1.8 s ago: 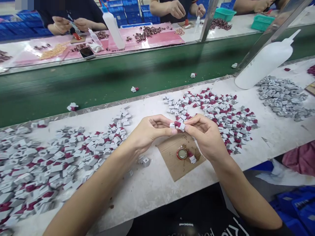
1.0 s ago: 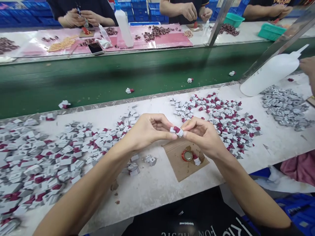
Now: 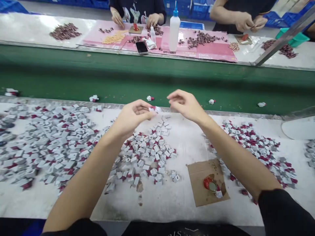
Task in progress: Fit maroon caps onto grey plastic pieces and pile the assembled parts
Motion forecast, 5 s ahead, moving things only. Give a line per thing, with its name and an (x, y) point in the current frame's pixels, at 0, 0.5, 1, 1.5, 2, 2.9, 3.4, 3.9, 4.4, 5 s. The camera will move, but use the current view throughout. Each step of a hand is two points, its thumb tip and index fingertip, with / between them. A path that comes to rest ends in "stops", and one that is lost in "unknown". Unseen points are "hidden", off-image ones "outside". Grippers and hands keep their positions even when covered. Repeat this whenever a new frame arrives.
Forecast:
grey plastic piece: (151, 109) (154, 96) (154, 95) (147, 121) stops
grey piece with maroon cap: (157, 109) (157, 99) (157, 96) (158, 120) stops
grey piece with maroon cap: (150, 98) (182, 89) hidden hidden hidden hidden hidden hidden hidden hidden
grey piece with maroon cap: (212, 102) (212, 102) (222, 87) hidden hidden hidden hidden hidden hidden hidden
grey piece with maroon cap: (262, 104) (262, 104) (262, 104) (255, 97) hidden hidden hidden hidden hidden hidden
grey piece with maroon cap: hidden hidden hidden hidden hidden (261, 171) (244, 184) (228, 193) (229, 191) (240, 174)
grey plastic piece: hidden hidden hidden hidden hidden hidden hidden hidden (168, 137) (215, 153)
left hand: (161, 115)/(152, 110) (155, 102)/(150, 97) (154, 98)/(146, 95) (192, 116)/(189, 107) (200, 140)/(202, 130) (259, 166)/(250, 166) (240, 176)/(230, 186) (170, 137)/(167, 129) (168, 139)/(170, 135) (214, 153)/(209, 147)
right hand: (168, 104)/(165, 101) (182, 91)/(178, 89) (210, 92)/(209, 90) (242, 98)/(241, 94) (259, 149)/(255, 151) (255, 173)/(254, 160) (241, 183)/(242, 180) (229, 193)/(228, 193) (232, 194)/(231, 196) (240, 171)/(240, 173)

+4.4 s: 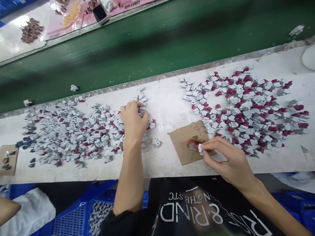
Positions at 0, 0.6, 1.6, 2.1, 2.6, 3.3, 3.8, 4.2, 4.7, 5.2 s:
brown cardboard square with glue cap: (190, 142) (190, 142) (190, 142) (190, 142) (190, 142) (190, 142) (187, 140) (172, 126) (166, 126) (166, 126)
grey piece with maroon cap: (199, 147) (211, 131) (219, 107) (216, 113) (209, 116) (158, 63) (119, 69) (74, 77) stops
grey plastic piece: (141, 110) (186, 115) (209, 107) (208, 113) (203, 114) (154, 62) (115, 69) (69, 78) stops
grey piece with maroon cap: (297, 30) (297, 30) (297, 30) (297, 30) (297, 30) (297, 30) (297, 30) (297, 30) (297, 30) (166, 54)
left hand: (145, 112)/(145, 107) (183, 114)/(180, 110) (204, 113)/(201, 111) (204, 120)/(204, 119) (203, 121)/(204, 120) (156, 66)/(153, 64) unknown
right hand: (206, 151)/(201, 152) (211, 127)/(212, 128) (212, 113)/(214, 113) (209, 120)/(213, 121) (205, 120)/(210, 121) (204, 114)/(200, 114) (204, 152)/(199, 134) (189, 135)/(183, 124) (204, 88)/(201, 86) (171, 61)/(174, 60)

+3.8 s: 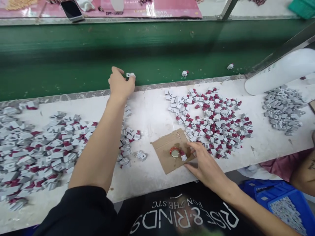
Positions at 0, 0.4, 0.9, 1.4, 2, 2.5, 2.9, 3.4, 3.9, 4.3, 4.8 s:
brown cardboard square with glue cap: (173, 151) (159, 138) stops
grey piece with maroon cap: (105, 83) (42, 89) stops
grey plastic piece: (100, 82) (34, 89) stops
grey piece with maroon cap: (185, 73) (185, 73) (185, 73) (154, 72) (133, 98) (132, 103) (126, 132) (140, 140) (141, 138) (125, 125) (116, 123)
grey plastic piece: hidden hidden hidden hidden hidden (110, 98) (85, 117) (116, 124) (121, 123) (112, 126) (119, 122)
right hand: (188, 161)/(184, 144) (175, 145)/(169, 135) (186, 103)/(183, 101) (156, 76)/(158, 75) (153, 103)/(147, 103) (155, 104)/(149, 107) (165, 129)/(164, 129) (168, 139)/(165, 144) (167, 138)/(164, 144) (168, 123)/(172, 122) (167, 123)/(165, 121)

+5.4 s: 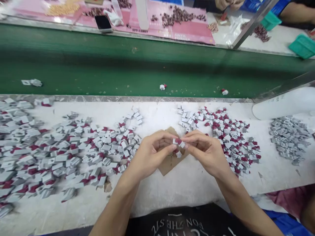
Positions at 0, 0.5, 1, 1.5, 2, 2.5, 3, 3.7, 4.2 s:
grey piece with maroon cap: (181, 143) (162, 128) (114, 78) (106, 80) (99, 77) stops
grey plastic piece: (175, 142) (156, 127) (110, 78) (102, 81) (90, 82) stops
grey piece with maroon cap: (163, 87) (163, 87) (143, 85) (205, 89) hidden hidden hidden hidden hidden
grey piece with maroon cap: (224, 92) (224, 92) (224, 92) (224, 92) (224, 92) (218, 107) (230, 147) (188, 180) (184, 167)
left hand: (181, 145)/(183, 143) (166, 129)/(167, 126) (117, 84)/(114, 84) (107, 84)/(103, 83) (163, 125)/(163, 116) (146, 150)/(154, 142) (155, 154)/(160, 145) (178, 156)/(180, 152) (143, 126)/(146, 124)
right hand: (183, 145)/(180, 142) (167, 127)/(165, 126) (142, 88)/(139, 86) (201, 87)/(204, 89) (207, 91)/(202, 90) (205, 111)/(203, 109) (220, 139)/(219, 133) (185, 161)/(186, 159) (184, 158)/(180, 159)

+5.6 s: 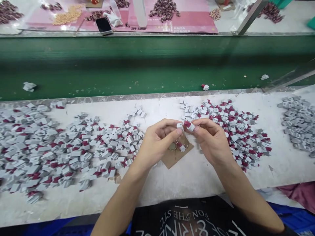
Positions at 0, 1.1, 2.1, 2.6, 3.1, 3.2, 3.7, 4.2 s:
grey piece with maroon cap: (190, 125) (181, 126) (119, 92) stops
grey plastic piece: (180, 126) (175, 125) (131, 84) stops
grey piece with maroon cap: hidden hidden (177, 105) (176, 147) (175, 150) (174, 149) (174, 148) (188, 126)
grey plastic piece: hidden hidden hidden (143, 119) (144, 119) (146, 118) (157, 122) (176, 127)
left hand: (185, 130)/(184, 126) (182, 131)/(181, 128) (141, 98)/(140, 91) (143, 120)/(148, 118) (143, 122)/(146, 119) (144, 122)/(146, 119) (159, 123)/(159, 120) (181, 127)/(175, 120)
right hand: (191, 127)/(193, 126) (181, 130)/(182, 128) (179, 109)/(182, 109) (185, 147)/(180, 146) (182, 150)/(176, 152) (182, 149)/(176, 151) (181, 149)/(175, 152) (190, 124)/(191, 124)

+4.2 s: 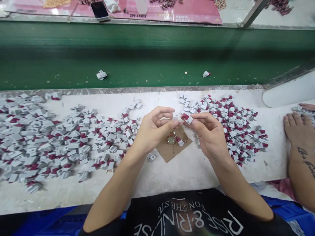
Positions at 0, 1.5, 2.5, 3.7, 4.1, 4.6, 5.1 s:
grey piece with maroon cap: (188, 119) (162, 76) (92, 68) stops
grey plastic piece: (175, 120) (158, 76) (87, 69) stops
grey piece with maroon cap: (206, 74) (181, 74) (182, 130) (173, 144) (177, 141) (187, 124) (184, 127)
grey plastic piece: hidden hidden hidden (162, 118) (163, 120) (176, 123) (177, 124)
left hand: (181, 121)/(174, 114) (160, 80)/(158, 79) (178, 127)/(182, 126) (167, 122)/(164, 119) (165, 117)/(163, 117) (182, 127)/(179, 123) (184, 128)/(180, 124)
right hand: (190, 118)/(190, 118) (179, 77)/(178, 75) (185, 130)/(185, 126) (177, 144)/(172, 146) (180, 140)/(176, 142) (189, 124)/(189, 122) (186, 126)/(185, 125)

